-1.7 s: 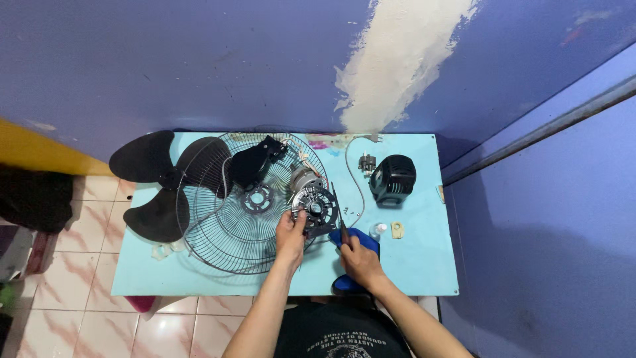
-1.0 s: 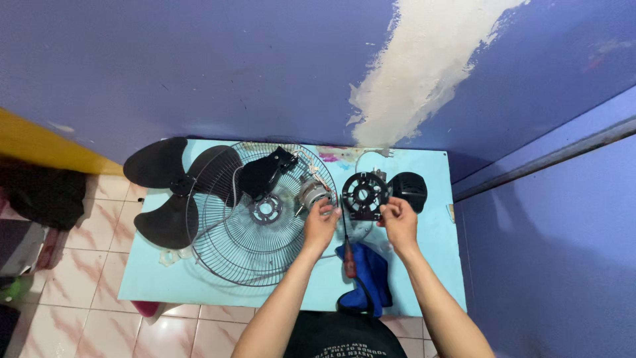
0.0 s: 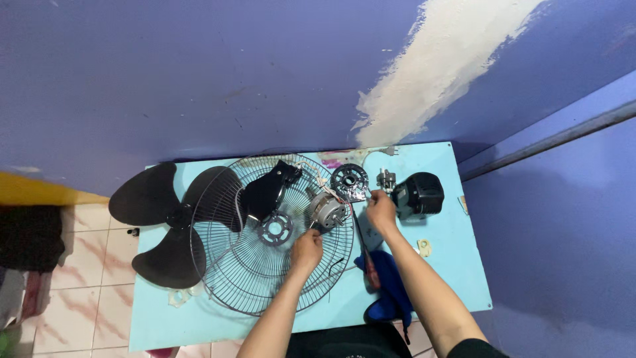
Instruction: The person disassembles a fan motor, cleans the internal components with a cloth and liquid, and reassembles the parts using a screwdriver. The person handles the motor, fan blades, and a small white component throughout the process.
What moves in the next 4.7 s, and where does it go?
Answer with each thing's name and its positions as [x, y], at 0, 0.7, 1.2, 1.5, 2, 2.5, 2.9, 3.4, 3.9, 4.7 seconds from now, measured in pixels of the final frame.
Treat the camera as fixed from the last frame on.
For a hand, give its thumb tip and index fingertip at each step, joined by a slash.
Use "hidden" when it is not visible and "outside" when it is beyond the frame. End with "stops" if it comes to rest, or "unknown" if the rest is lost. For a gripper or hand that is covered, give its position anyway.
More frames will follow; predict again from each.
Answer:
round black perforated motor cover plate: [349, 181] [367, 189] stops
red-handled screwdriver: [368, 259] [365, 255] [372, 260] [368, 263] [409, 253] stops
blue cleaning cloth: [389, 288] [389, 288] [401, 298] [408, 306] [433, 305] [431, 338] [465, 318] [398, 299] [420, 275] [439, 289]
small clear spray bottle: [419, 258] [419, 258] [419, 258] [419, 258] [419, 258] [419, 258] [419, 258] [419, 258] [435, 240] [462, 297]
left hand: [319, 236]/[318, 233] [350, 278]/[345, 273] [375, 281]/[361, 271] [372, 278]/[353, 272] [421, 287]/[411, 283] [409, 272]/[407, 275] [424, 288]/[416, 287] [390, 263]/[398, 266] [382, 246]/[395, 258] [410, 248]/[418, 254]
right hand: [370, 196]/[372, 189] [373, 268]/[377, 254] [399, 278]/[400, 265] [418, 289]/[416, 276] [424, 296]/[429, 279] [417, 306]/[407, 291] [476, 282]/[467, 274] [419, 266]/[416, 253] [421, 243]/[423, 230] [448, 261]/[436, 282]

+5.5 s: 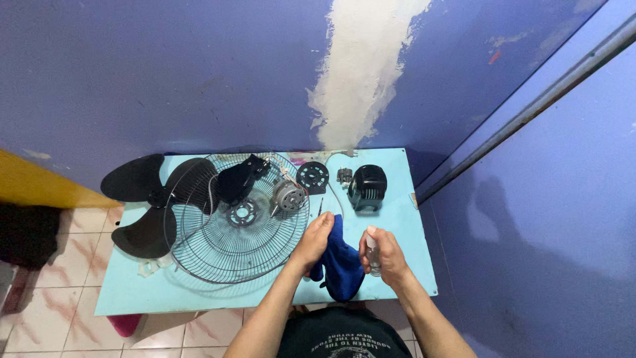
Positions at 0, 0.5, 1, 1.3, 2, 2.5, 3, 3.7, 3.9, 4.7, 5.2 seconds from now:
blue cleaning cloth: [340, 261] [342, 238] [338, 247] [337, 256] [342, 248] [341, 250] [340, 268] [326, 266] [328, 270] [356, 239] [361, 255]
small clear spray bottle: [373, 255] [366, 259] [365, 253] [365, 253] [369, 254] [370, 253] [369, 254] [375, 251] [385, 223] [389, 235] [389, 235]
left hand: [331, 214]/[339, 227] [332, 215]/[335, 232] [342, 229]/[343, 224] [345, 230]/[330, 232] [331, 218]/[339, 221] [341, 225]/[343, 220] [336, 220]/[344, 227] [335, 222]/[336, 223] [327, 228]/[336, 230] [360, 229]/[354, 230] [338, 173]/[328, 171]
right hand: [372, 225]/[363, 251] [368, 231]/[355, 257] [365, 232]/[358, 253] [366, 234]/[359, 255] [371, 229]/[361, 251] [372, 228]/[362, 251] [368, 231]/[359, 254] [379, 230]/[367, 247] [378, 224]/[378, 221] [360, 241]/[365, 223] [367, 229]/[363, 223]

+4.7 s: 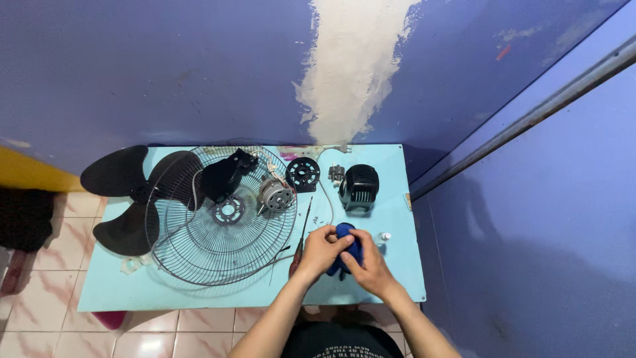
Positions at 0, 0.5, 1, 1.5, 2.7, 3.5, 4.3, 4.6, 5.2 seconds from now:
blue cleaning cloth: [346, 248] [351, 263] [342, 258] [344, 240] [336, 295] [326, 293] [336, 293] [327, 280] [335, 284]
small metal gearbox with white shaft: [336, 173] [331, 169] [329, 172] [324, 198] [306, 251] [306, 248] [311, 255] stops
left hand: [350, 237]/[345, 237] [333, 172]/[323, 169] [337, 173]/[325, 173] [328, 210]/[316, 187] [303, 247]/[308, 231] [310, 249]/[302, 240] [304, 248]/[298, 241] [306, 249]/[302, 241] [299, 243]/[300, 226]
right hand: [350, 250]/[356, 231] [359, 236]/[356, 228] [344, 235]/[347, 228] [350, 226]/[353, 209] [341, 261]/[332, 250] [333, 270]/[328, 254] [346, 265]/[332, 255] [330, 274]/[314, 260] [340, 266]/[332, 253]

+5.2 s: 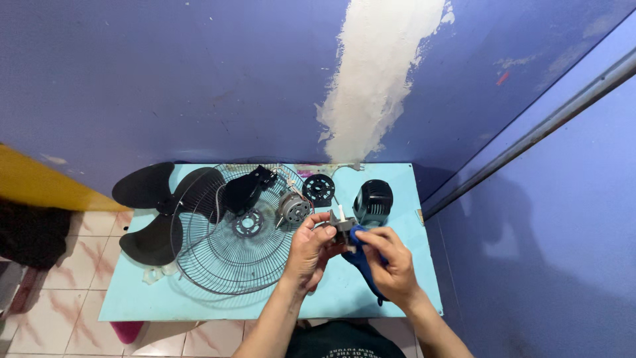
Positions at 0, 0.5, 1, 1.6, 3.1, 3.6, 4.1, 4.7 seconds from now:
blue cleaning cloth: [363, 262] [364, 267] [364, 256] [360, 259] [362, 275] [360, 258] [352, 281] [364, 235]
left hand: [330, 227]/[328, 214] [326, 227]/[333, 214] [322, 223]/[341, 214] [337, 234]/[339, 214] [326, 229]/[343, 218] [318, 220]/[344, 216] stops
right hand: [367, 247]/[360, 234] [373, 250]/[364, 243] [367, 244]/[364, 230] [365, 244]/[361, 229] [360, 244]/[356, 230] [361, 241]/[354, 227] [352, 249]/[346, 232] [362, 242]/[354, 224]

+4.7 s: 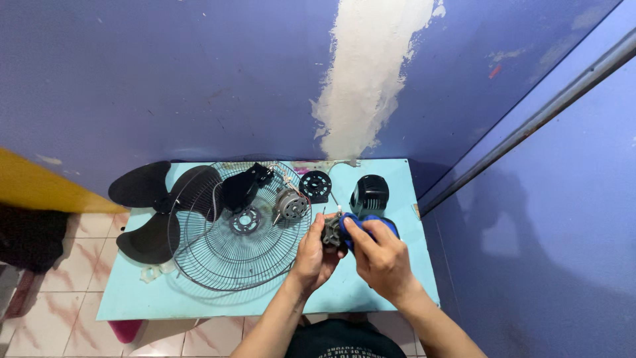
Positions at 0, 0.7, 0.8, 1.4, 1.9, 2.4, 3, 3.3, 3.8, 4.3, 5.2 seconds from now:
blue cleaning cloth: [361, 231] [350, 258] [359, 246] [358, 260] [359, 259] [355, 245] [352, 266] [349, 266] [350, 263] [353, 263] [355, 257]
small metal gearbox with white shaft: [333, 231] [336, 230] [336, 228] [336, 225] [346, 231] [333, 222] [331, 218] [332, 222] [342, 219] [344, 219] [341, 213]
left hand: [316, 215]/[342, 216] [321, 218]/[344, 216] [324, 221]/[343, 216] [347, 241]/[328, 213] [358, 245]/[336, 226] [341, 231]/[322, 221] [335, 229]/[322, 218] [342, 235]/[323, 220] [341, 236]/[329, 224] [344, 236]/[327, 213] [343, 229]/[333, 206]
right hand: [359, 237]/[351, 220] [358, 245]/[346, 233] [357, 244]/[349, 233] [358, 245]/[359, 225] [362, 236]/[362, 230] [357, 240]/[360, 222] [362, 237]/[358, 225] [355, 238]/[350, 226] [362, 232]/[358, 217] [364, 229]/[362, 213] [365, 230]/[366, 216]

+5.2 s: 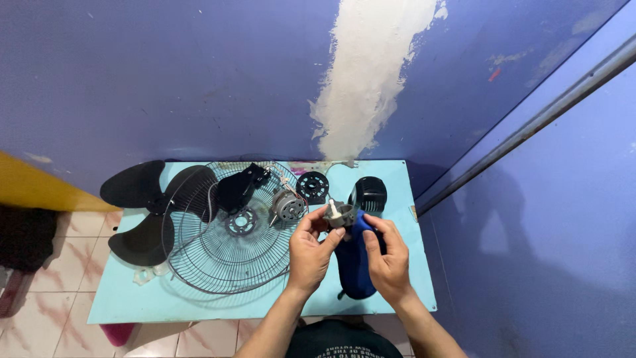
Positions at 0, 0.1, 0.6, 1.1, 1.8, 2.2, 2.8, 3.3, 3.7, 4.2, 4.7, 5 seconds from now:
blue cleaning cloth: [354, 260] [350, 256] [351, 260] [354, 266] [393, 220] [363, 249] [382, 260] [367, 268] [367, 259] [383, 255] [349, 278] [347, 282]
small metal gearbox with white shaft: [340, 215] [341, 216] [337, 215] [347, 222] [343, 231] [342, 236] [323, 220] [341, 243] [341, 247] [333, 234] [324, 234] [322, 236]
left hand: [342, 231]/[332, 207] [344, 231]/[334, 207] [339, 227]/[329, 208] [340, 232]/[335, 207] [355, 249]/[338, 213] [353, 253]/[342, 219] [330, 236]/[319, 203] [327, 242]/[348, 227] [322, 241]/[348, 230] [328, 243]/[327, 220] [328, 245]/[313, 226] [329, 246]/[315, 225]
right hand: [364, 233]/[365, 218] [357, 235]/[358, 218] [350, 245]/[355, 231] [367, 240]/[370, 223] [370, 234]/[358, 223] [365, 241]/[349, 223] [385, 233]/[381, 223] [376, 240]/[356, 229] [372, 238]/[357, 229] [388, 230]/[378, 223] [349, 258]/[350, 246] [351, 263]/[349, 254]

